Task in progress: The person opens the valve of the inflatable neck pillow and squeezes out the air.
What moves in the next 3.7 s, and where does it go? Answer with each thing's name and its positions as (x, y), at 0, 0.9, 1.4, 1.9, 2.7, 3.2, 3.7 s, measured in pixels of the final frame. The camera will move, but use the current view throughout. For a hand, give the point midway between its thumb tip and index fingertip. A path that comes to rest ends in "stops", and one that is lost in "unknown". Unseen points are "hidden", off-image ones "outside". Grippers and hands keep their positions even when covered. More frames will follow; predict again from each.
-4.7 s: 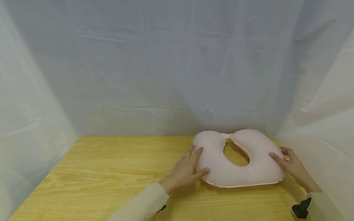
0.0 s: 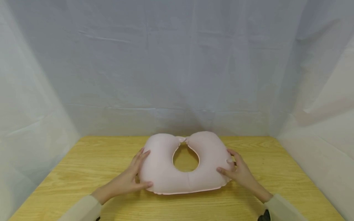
left hand: (147, 165) (147, 161) (157, 156) (160, 157) stops
right hand: (217, 157) (218, 157) (217, 155) (218, 158) (223, 161) stops

